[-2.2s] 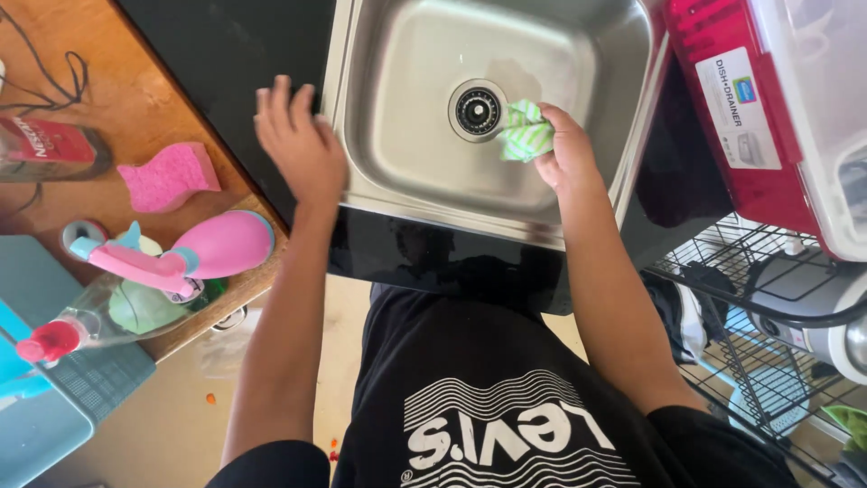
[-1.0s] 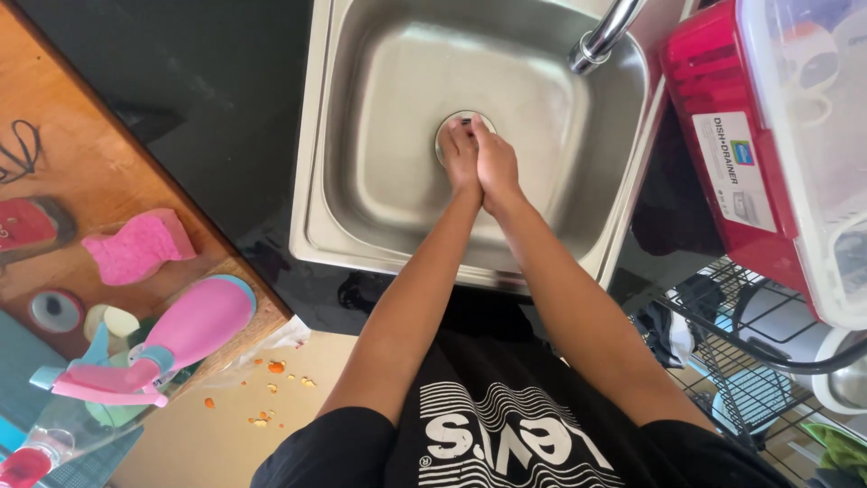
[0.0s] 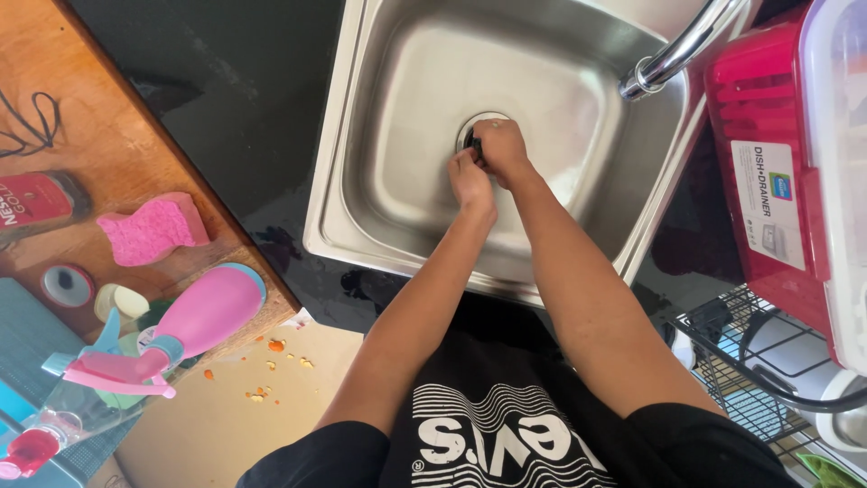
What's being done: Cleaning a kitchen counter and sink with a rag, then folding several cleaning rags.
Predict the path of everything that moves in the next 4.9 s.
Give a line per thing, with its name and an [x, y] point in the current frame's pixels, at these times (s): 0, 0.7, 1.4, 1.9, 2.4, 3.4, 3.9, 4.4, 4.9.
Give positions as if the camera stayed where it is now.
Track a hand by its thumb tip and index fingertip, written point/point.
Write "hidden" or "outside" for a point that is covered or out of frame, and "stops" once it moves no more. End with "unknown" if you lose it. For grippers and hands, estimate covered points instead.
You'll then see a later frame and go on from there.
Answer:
green and white striped rag: hidden [496, 150] [488, 148] [507, 158] [526, 168] [487, 152] [517, 132] [561, 193] [534, 248]
round metal sink strainer: [473, 141] [473, 141] [477, 145] [479, 140] [491, 144] [475, 143] [484, 144] stops
left hand: [463, 151]/[472, 146] [475, 157]/[482, 153] [515, 223]/[504, 196] [488, 197]/[470, 168] [514, 203]/[498, 150] [498, 201]/[483, 183] [499, 199]/[493, 188] [554, 255]/[555, 222] [523, 242]/[532, 211]
right hand: [478, 130]/[486, 140] [502, 112]/[492, 121] [483, 157]/[490, 142] [486, 145]/[485, 145] [498, 149]/[490, 151] [478, 156]/[480, 142] [494, 143]/[503, 124] [552, 162]/[550, 171] [551, 234]/[511, 218]

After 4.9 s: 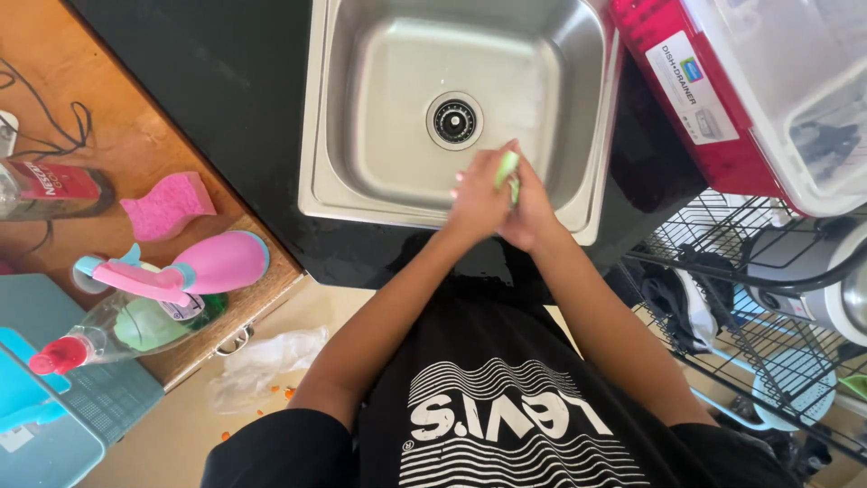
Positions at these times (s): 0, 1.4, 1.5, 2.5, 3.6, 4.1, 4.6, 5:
green and white striped rag: [508, 174] [523, 109] [492, 96] [464, 101] [457, 200] [498, 234] [527, 356] [518, 311]
left hand: [498, 170]/[500, 145] [517, 216]/[518, 164] [512, 210]/[498, 162] [475, 163]/[452, 136] [440, 199]/[441, 184] [473, 238]/[487, 219] [498, 355]/[519, 319] [487, 300]/[500, 284]
right hand: [517, 148]/[483, 153] [499, 91]/[493, 107] [492, 59]/[489, 99] [475, 74]/[469, 58] [493, 190]/[484, 183] [545, 270]/[546, 256] [562, 352]/[553, 327] [562, 313]/[543, 286]

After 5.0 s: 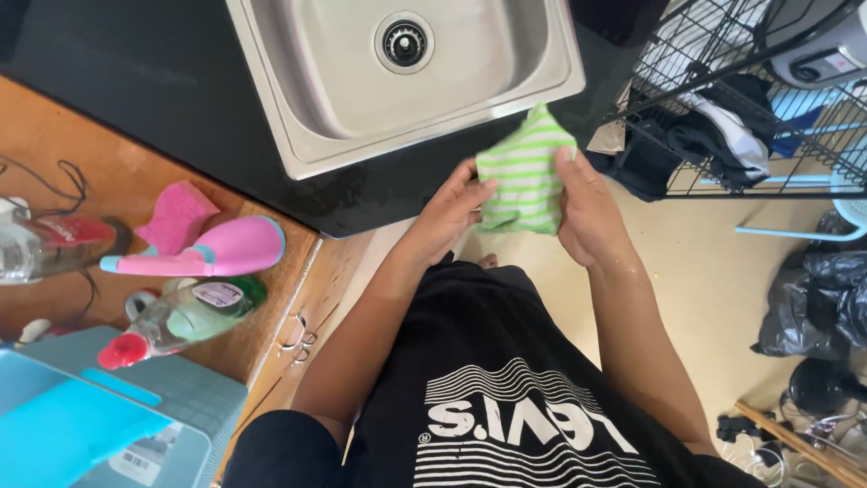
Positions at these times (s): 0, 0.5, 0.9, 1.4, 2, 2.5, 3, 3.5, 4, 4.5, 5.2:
green and white striped rag: [524, 176] [521, 192] [553, 191] [599, 168] [638, 168] [601, 225] [753, 290] outside outside outside outside
left hand: [490, 179]/[501, 165] [496, 177]/[477, 139] [538, 184]/[537, 133] [548, 161]/[553, 122] [596, 122]/[588, 95] [580, 205]/[587, 201] [726, 254]/[724, 252] outside outside outside outside
right hand: [564, 151]/[537, 139] [550, 177]/[538, 170] [605, 172]/[598, 165] [627, 186]/[638, 153] [697, 145]/[702, 135] [631, 234]/[625, 221] [758, 314]/[760, 301] outside outside outside outside

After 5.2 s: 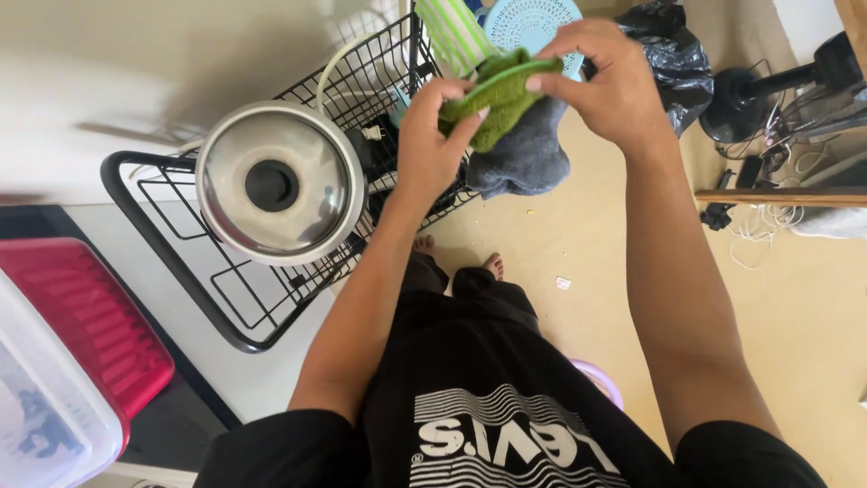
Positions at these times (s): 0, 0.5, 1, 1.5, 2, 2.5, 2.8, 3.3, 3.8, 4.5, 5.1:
olive green microfiber cloth: [501, 98] [657, 102] [635, 377] [646, 453] [678, 487] outside outside outside outside outside outside
left hand: [485, 108]/[462, 101] [598, 104]/[561, 45] [577, 323]/[583, 295] [656, 386]/[667, 372] outside outside outside outside outside outside outside
right hand: [534, 87]/[546, 61] outside outside outside outside outside outside outside outside outside outside

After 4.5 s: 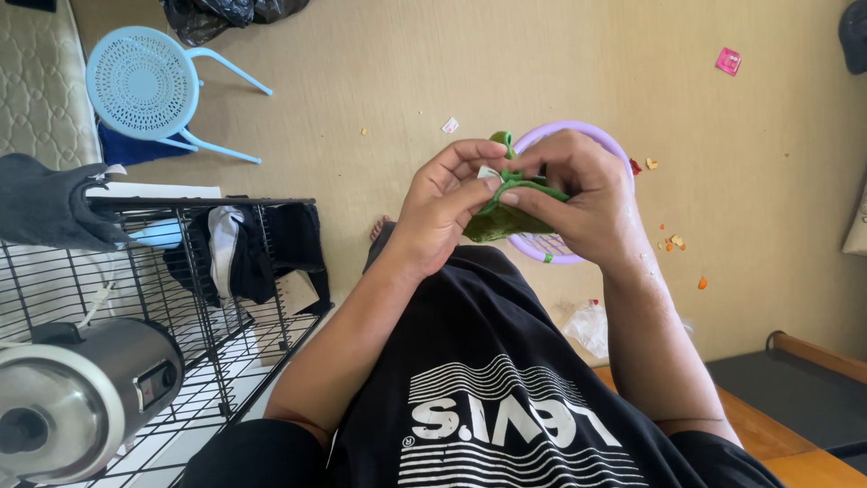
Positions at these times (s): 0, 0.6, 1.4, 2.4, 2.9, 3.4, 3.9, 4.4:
olive green microfiber cloth: [509, 207] [513, 202] [475, 158] [463, 221] [474, 163] [463, 162] [487, 101] [471, 213]
left hand: [491, 180]/[491, 149] [503, 201]/[505, 175] [410, 156]/[413, 151] [405, 140]/[407, 138] [344, 156]/[346, 151] [370, 157]/[374, 150] [314, 77]/[356, 42] [417, 196]/[424, 197]
right hand: [506, 197]/[519, 178] [511, 202]/[517, 184] [527, 189]/[536, 169] [539, 316]/[519, 311] [583, 192]/[599, 170] [572, 151]/[568, 138] [626, 46]/[615, 33] [526, 177]/[510, 187]

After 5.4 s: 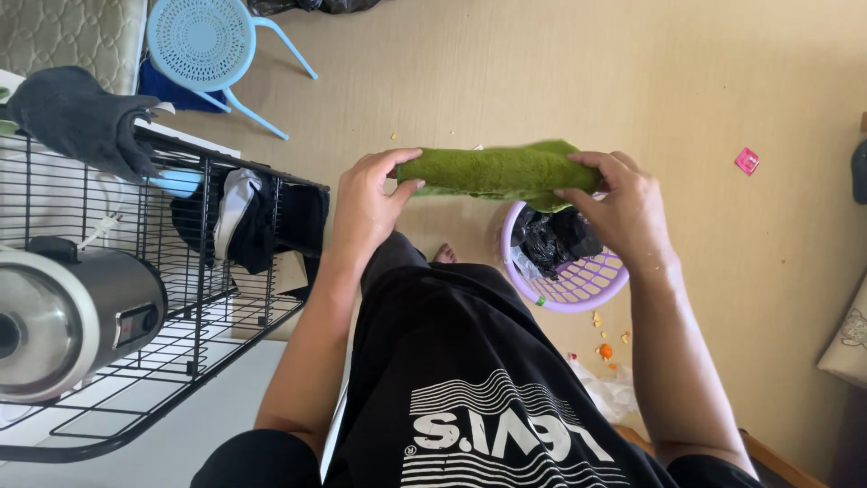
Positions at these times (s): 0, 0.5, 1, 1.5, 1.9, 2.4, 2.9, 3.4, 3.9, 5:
olive green microfiber cloth: [497, 172] [471, 159] [404, 165] [384, 167] [322, 199] [248, 170] [235, 76] [137, 105] outside [33, 125]
left hand: [420, 184]/[412, 147] [407, 144]/[393, 118] [410, 177]/[389, 150] [388, 174]/[370, 154] [305, 179]/[301, 155] [247, 214]/[214, 207] [250, 122]/[234, 134] [188, 139]/[175, 159] outside/[18, 119] [34, 67]/[66, 132]
right hand: [561, 193]/[576, 155] [540, 136]/[545, 118] [424, 183]/[413, 132] [414, 225]/[381, 174] [303, 193]/[266, 138] [210, 141]/[214, 142] [182, 45]/[165, 53] [83, 74]/[57, 80] outside outside

